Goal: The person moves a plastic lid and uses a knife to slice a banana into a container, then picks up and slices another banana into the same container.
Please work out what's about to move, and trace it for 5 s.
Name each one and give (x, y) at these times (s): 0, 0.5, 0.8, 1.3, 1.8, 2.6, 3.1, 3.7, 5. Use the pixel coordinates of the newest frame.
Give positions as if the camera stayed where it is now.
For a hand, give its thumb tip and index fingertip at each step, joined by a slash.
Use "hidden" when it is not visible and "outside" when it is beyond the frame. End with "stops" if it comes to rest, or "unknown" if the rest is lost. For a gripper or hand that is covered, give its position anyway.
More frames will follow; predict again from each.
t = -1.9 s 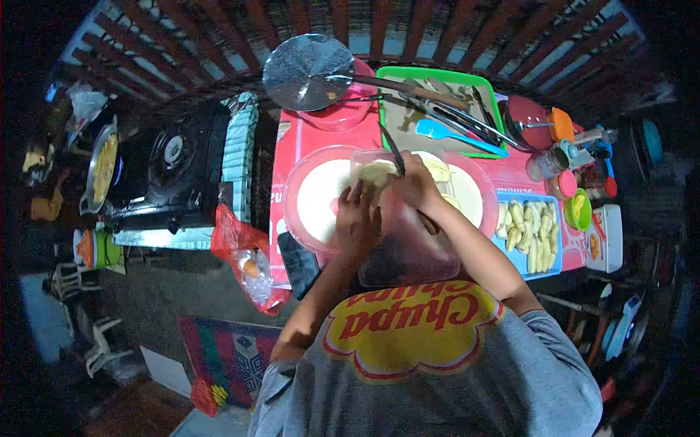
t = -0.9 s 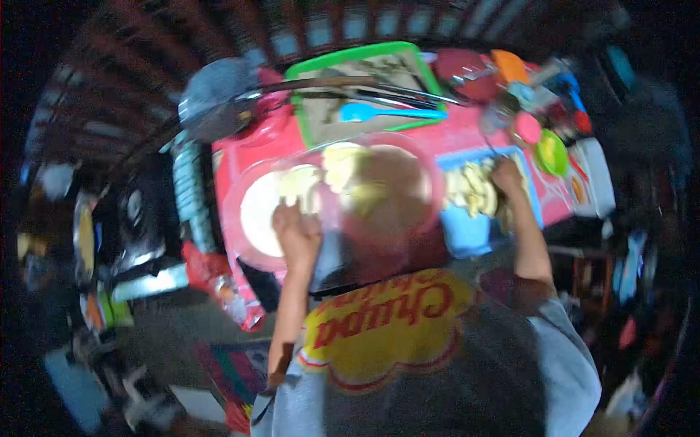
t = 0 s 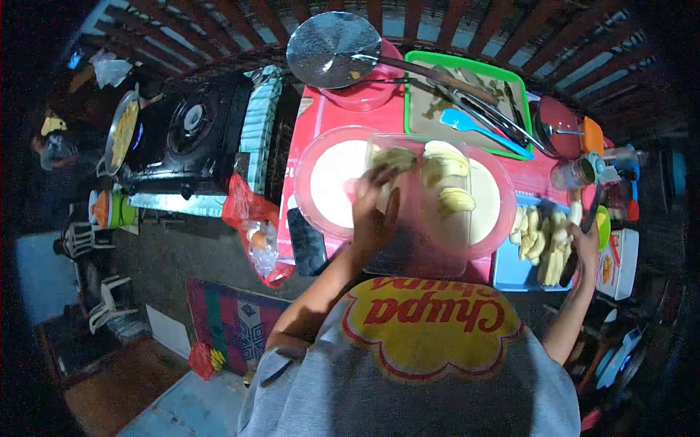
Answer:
dark-bladed kitchen knife: (585, 227) (451, 175) (406, 160) (427, 187) (422, 202) (422, 194) (409, 215) stops
peeled banana: (575, 214) (399, 204) (356, 178) (353, 179) (379, 182) (381, 197) (375, 190) (376, 187) (391, 202)
left hand: (397, 190)/(395, 169) (387, 181)/(409, 184) (358, 163)/(356, 160) (332, 158)/(352, 151) (353, 156)/(372, 151) (373, 170)/(393, 168) (350, 164)/(364, 157) (347, 161)/(364, 155) (367, 174)/(382, 169)
right hand: (571, 224)/(581, 210) (437, 186)/(435, 173) (411, 172)/(407, 161) (418, 193)/(414, 195) (406, 213)/(411, 196) (429, 207)/(422, 207) (416, 233)/(418, 221) (417, 234)/(414, 210) (406, 219)/(402, 208)

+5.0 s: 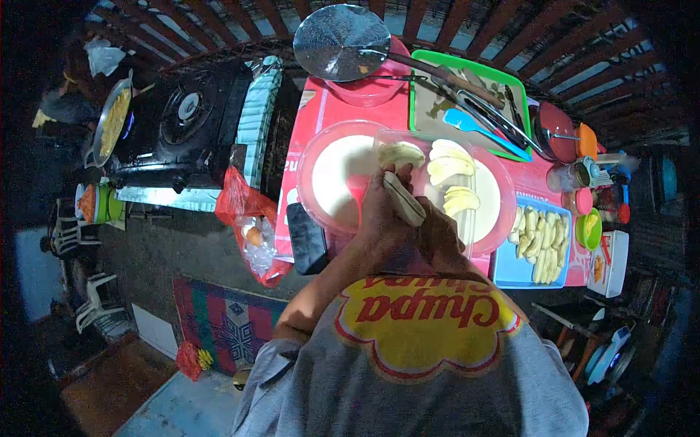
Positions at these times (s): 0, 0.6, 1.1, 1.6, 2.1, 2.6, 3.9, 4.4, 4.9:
peeled banana: (404, 199) (410, 204) (389, 181) (394, 183) (397, 187) (405, 195) (380, 185) (386, 186) (392, 189)
left hand: (380, 169)/(396, 165) (386, 175)/(403, 172) (360, 156)/(377, 148) (359, 155)/(381, 149) (367, 160)/(385, 154) (376, 165)/(393, 163) (343, 164)/(363, 156) (348, 162)/(370, 156) (358, 163)/(376, 160)
right hand: (418, 216)/(413, 205) (411, 218)/(408, 207) (439, 224)/(435, 219) (436, 225)/(433, 218) (422, 228)/(425, 213) (421, 227)/(422, 212) (437, 234)/(439, 225) (428, 229)/(425, 213) (422, 233)/(424, 217)

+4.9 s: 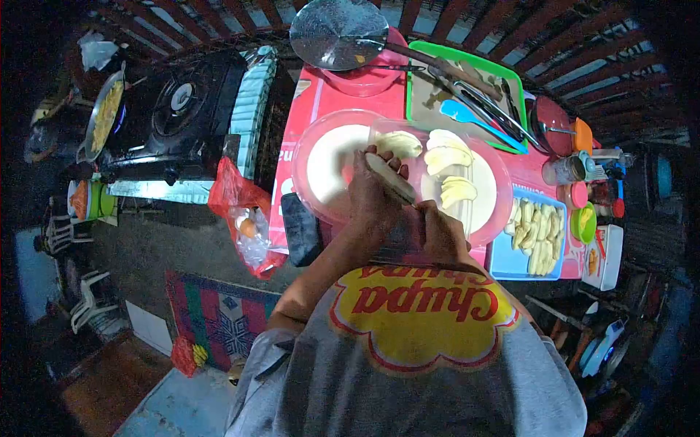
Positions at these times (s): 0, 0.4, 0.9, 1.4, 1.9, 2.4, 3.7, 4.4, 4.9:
dark-bladed kitchen knife: (413, 204) (413, 207) (420, 209) (432, 196) (444, 184) (462, 198) (449, 186) (428, 178) (520, 234)
peeled banana: (390, 178) (397, 184) (408, 193) (410, 196) (422, 191) (436, 204) (411, 191) (409, 180) (414, 185)
left hand: (356, 151)/(374, 149) (368, 158)/(384, 154) (380, 165)/(396, 162) (384, 169)/(402, 168) (413, 168)/(426, 165) (431, 212)/(430, 192) (390, 188)/(386, 169) (399, 201)/(396, 182) (404, 204)/(405, 184)
right hand: (420, 222)/(422, 206) (419, 214)/(420, 206) (419, 210)/(414, 193) (421, 208)/(413, 191) (459, 195)/(453, 168) (445, 208)/(440, 203) (427, 194)/(430, 191) (417, 186)/(430, 175) (508, 239)/(499, 239)

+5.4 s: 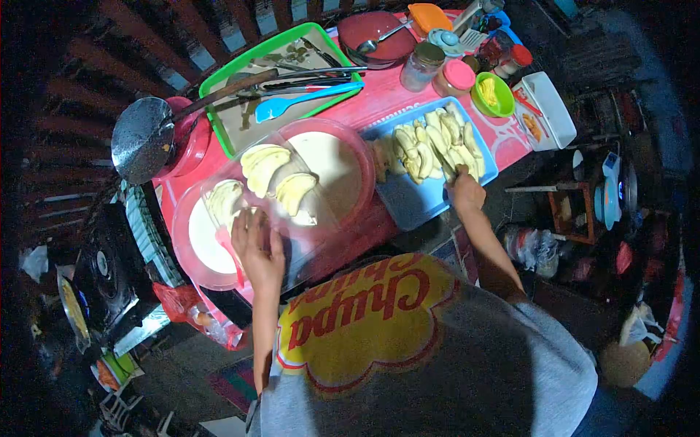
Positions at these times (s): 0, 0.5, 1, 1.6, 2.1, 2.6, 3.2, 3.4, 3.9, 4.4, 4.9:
dark-bladed kitchen knife: (448, 168) (479, 172) (321, 181) (252, 238) (255, 240) (258, 237) (253, 241) (254, 242) (253, 242) (251, 243) (247, 246)
peeled banana: (450, 172) (445, 191) (260, 234) (212, 242) (209, 243) (214, 243) (226, 241) (225, 244) (233, 243) (209, 242) (204, 243)
left hand: (273, 231)/(259, 212) (309, 211)/(301, 182) (260, 218)/(253, 185) (175, 235)/(188, 223) (170, 237)/(184, 225) (178, 238)/(190, 226) (194, 235)/(200, 228) (194, 233)/(199, 226) (202, 230)/(209, 220) (175, 239)/(185, 229) (167, 241)/(180, 228)
right hand: (447, 185)/(462, 172) (464, 187)/(465, 192) (306, 193)/(308, 199) (266, 252)/(265, 242) (273, 254)/(266, 242) (273, 250)/(272, 240) (258, 251)/(258, 239) (253, 250)/(250, 240) (231, 235)/(225, 243) (267, 252)/(259, 244) (263, 255)/(256, 248)

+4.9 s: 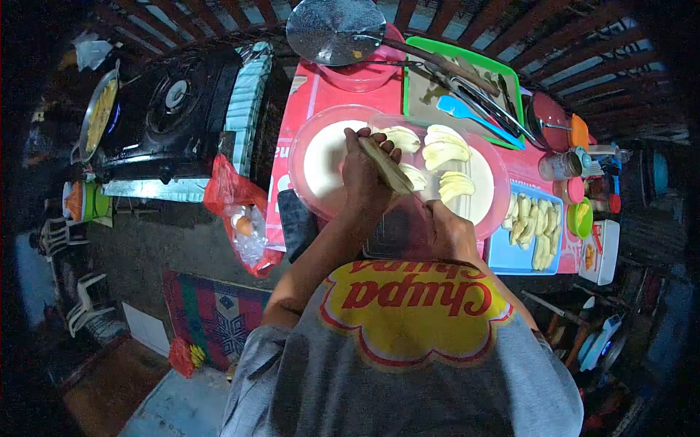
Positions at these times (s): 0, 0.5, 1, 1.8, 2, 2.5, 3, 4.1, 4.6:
peeled banana: (386, 166) (393, 172) (397, 178) (405, 185) (406, 187) (381, 164) (392, 165) (404, 175) (406, 181)
left hand: (344, 130)/(369, 132) (356, 137)/(375, 140) (366, 143)/(382, 145) (380, 148)/(392, 146) (380, 152)/(393, 151) (346, 134)/(361, 136) (355, 133)/(371, 134) (373, 138)/(389, 136) (389, 145)/(401, 143)
right hand: (431, 218)/(429, 209) (429, 219)/(421, 199) (427, 214)/(420, 200) (413, 204)/(412, 184) (412, 206)/(409, 185) (436, 224)/(437, 211) (433, 219)/(429, 202) (418, 204)/(419, 189) (417, 200)/(413, 178)

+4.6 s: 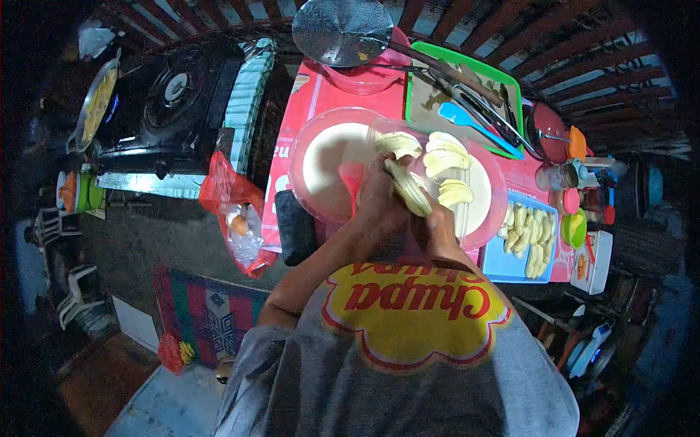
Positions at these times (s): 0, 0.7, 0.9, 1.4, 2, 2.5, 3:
dark-bladed kitchen knife: (425, 200) (431, 184) (440, 187) (480, 210) (479, 229) (481, 231) (488, 232)
peeled banana: (408, 188) (414, 184) (414, 192) (439, 217) (438, 219) (444, 223) (449, 229)
left hand: (393, 152)/(405, 150) (414, 171)/(421, 166) (414, 181)/(421, 184) (429, 220)/(432, 212) (428, 221)/(425, 201) (433, 215)/(432, 199) (440, 218)/(442, 207)
right hand: (417, 207)/(415, 185) (438, 196)/(434, 175) (461, 199)/(449, 174) (451, 225)/(450, 214) (456, 231)/(456, 226) (457, 237)/(454, 224) (466, 235)/(463, 230)

